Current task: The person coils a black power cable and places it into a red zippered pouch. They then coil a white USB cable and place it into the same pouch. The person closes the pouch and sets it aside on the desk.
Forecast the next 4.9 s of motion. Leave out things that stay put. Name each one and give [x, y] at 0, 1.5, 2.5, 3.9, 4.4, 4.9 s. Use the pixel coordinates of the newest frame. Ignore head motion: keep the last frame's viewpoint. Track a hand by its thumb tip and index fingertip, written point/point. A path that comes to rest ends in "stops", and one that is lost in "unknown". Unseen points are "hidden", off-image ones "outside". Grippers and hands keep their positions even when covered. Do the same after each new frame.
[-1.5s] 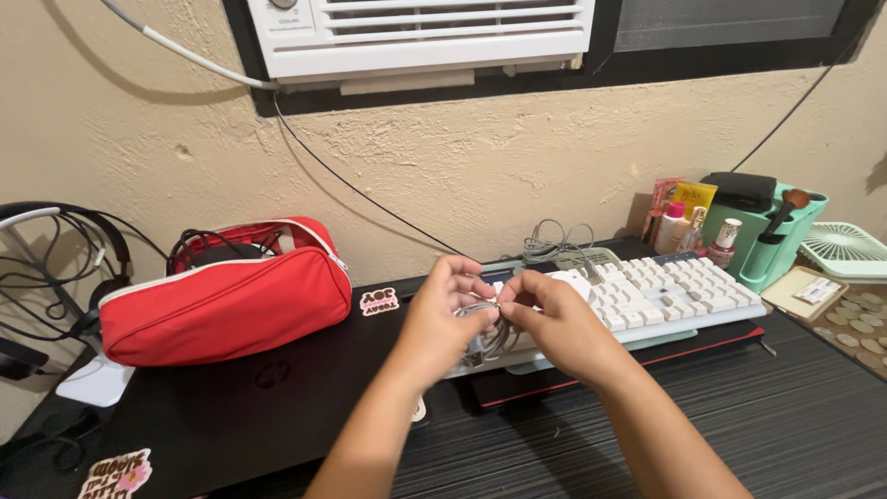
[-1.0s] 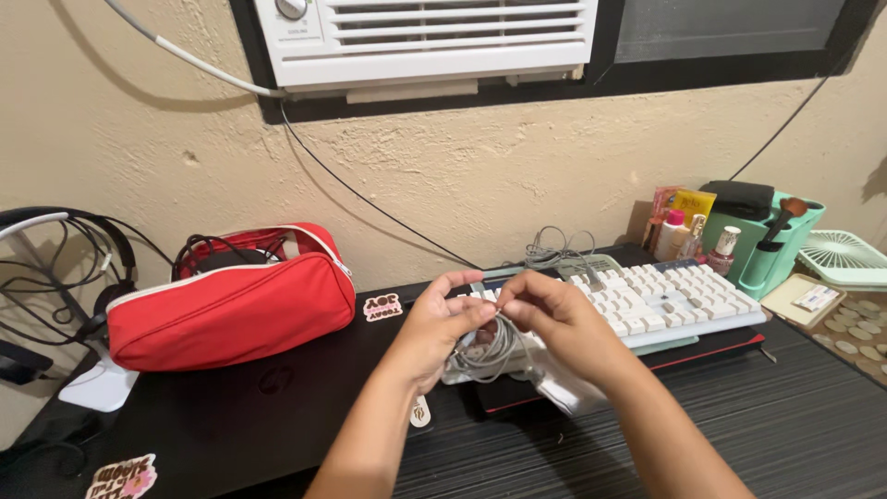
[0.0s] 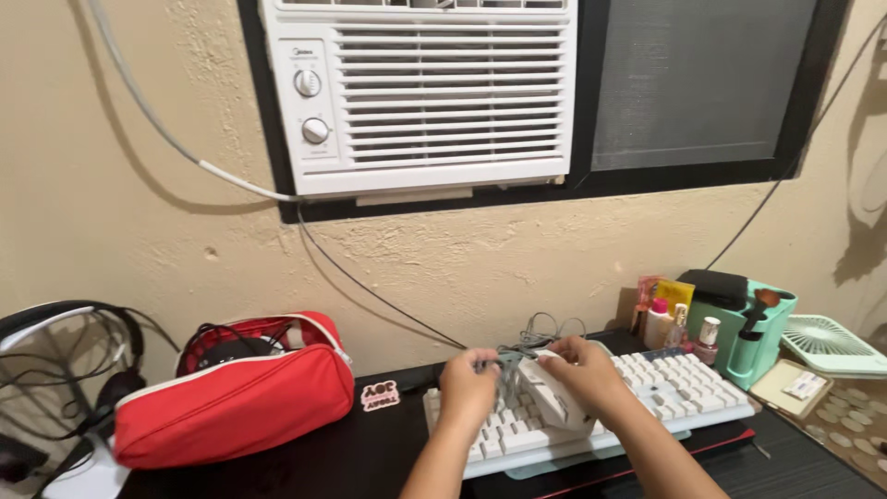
red zippered first-aid pouch: [236, 395] [243, 404] [258, 471] [255, 475] [286, 461] [280, 474]
left hand: [497, 369]/[495, 359] [194, 425]/[158, 405] [199, 430]/[172, 401] [247, 370]/[253, 363] [240, 372]/[239, 366] [262, 371]/[262, 367]
right hand: [544, 359]/[551, 355] [351, 375]/[324, 351] [333, 352]/[336, 337] [275, 404]/[275, 411] [303, 372]/[295, 382] [335, 474]/[305, 423]

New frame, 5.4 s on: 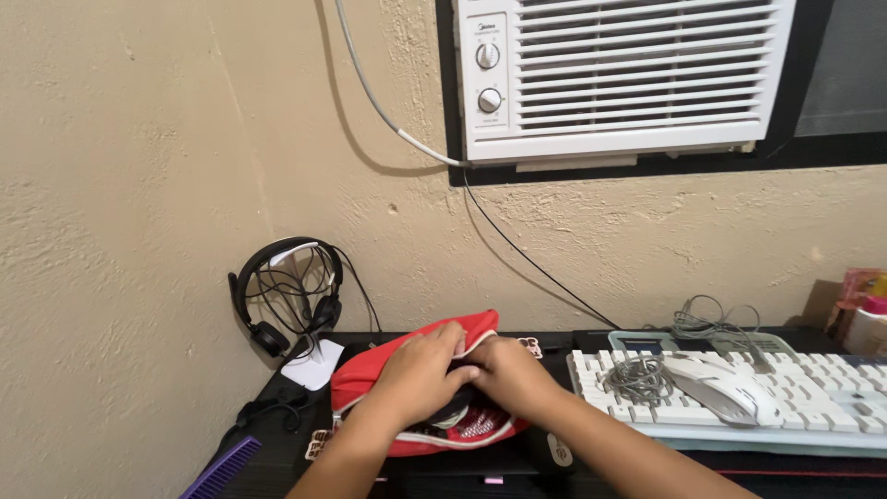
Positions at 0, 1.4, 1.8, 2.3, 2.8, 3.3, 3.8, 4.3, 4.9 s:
red zippered first-aid pouch: [423, 391] [412, 379] [416, 373] [411, 354] [416, 352] [426, 345] [419, 365] [421, 365] [422, 383]
left hand: [474, 369]/[456, 349] [333, 390]/[339, 410] [334, 401]/[337, 417] [325, 371]/[329, 383] [318, 377]/[327, 383] [335, 379]/[331, 360] [353, 386]/[338, 389] [350, 363]/[328, 353] [464, 342]/[450, 327]
right hand: [462, 375]/[463, 362] [471, 344]/[473, 339] [473, 335]/[475, 331] [381, 326]/[364, 311] [320, 386]/[318, 366] [326, 363]/[327, 357] [394, 305]/[401, 304] [481, 286]/[482, 292] [506, 319]/[499, 323]

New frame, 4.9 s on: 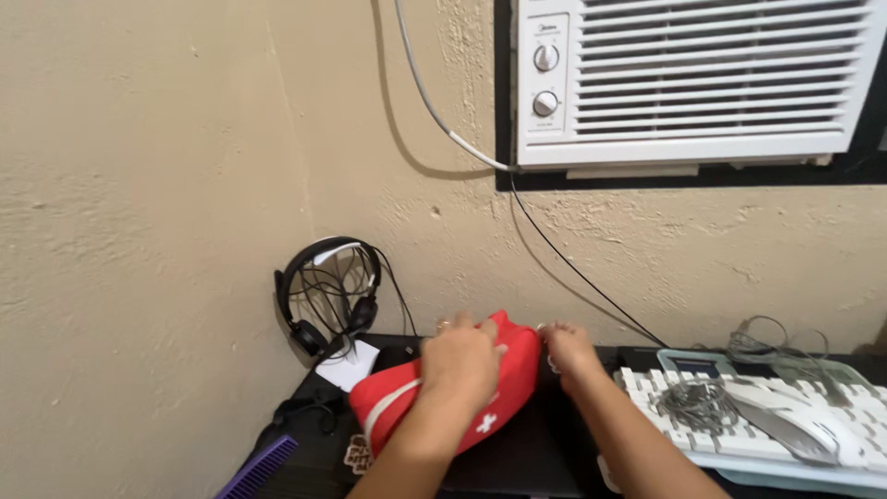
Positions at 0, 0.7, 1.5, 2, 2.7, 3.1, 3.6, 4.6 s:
red zippered first-aid pouch: [450, 388] [260, 435] [281, 379] stops
left hand: [502, 349]/[487, 332] [284, 353]/[271, 336] [472, 426]/[456, 377] [409, 342]/[386, 325] [439, 363]/[412, 336] [536, 446]/[507, 396] [689, 485]/[685, 413] [704, 352]/[689, 355]
right hand: [539, 327]/[531, 331] [330, 387]/[336, 381] [505, 379]/[535, 345] [428, 365]/[437, 334] [502, 437]/[514, 388] outside/[618, 485] outside outside

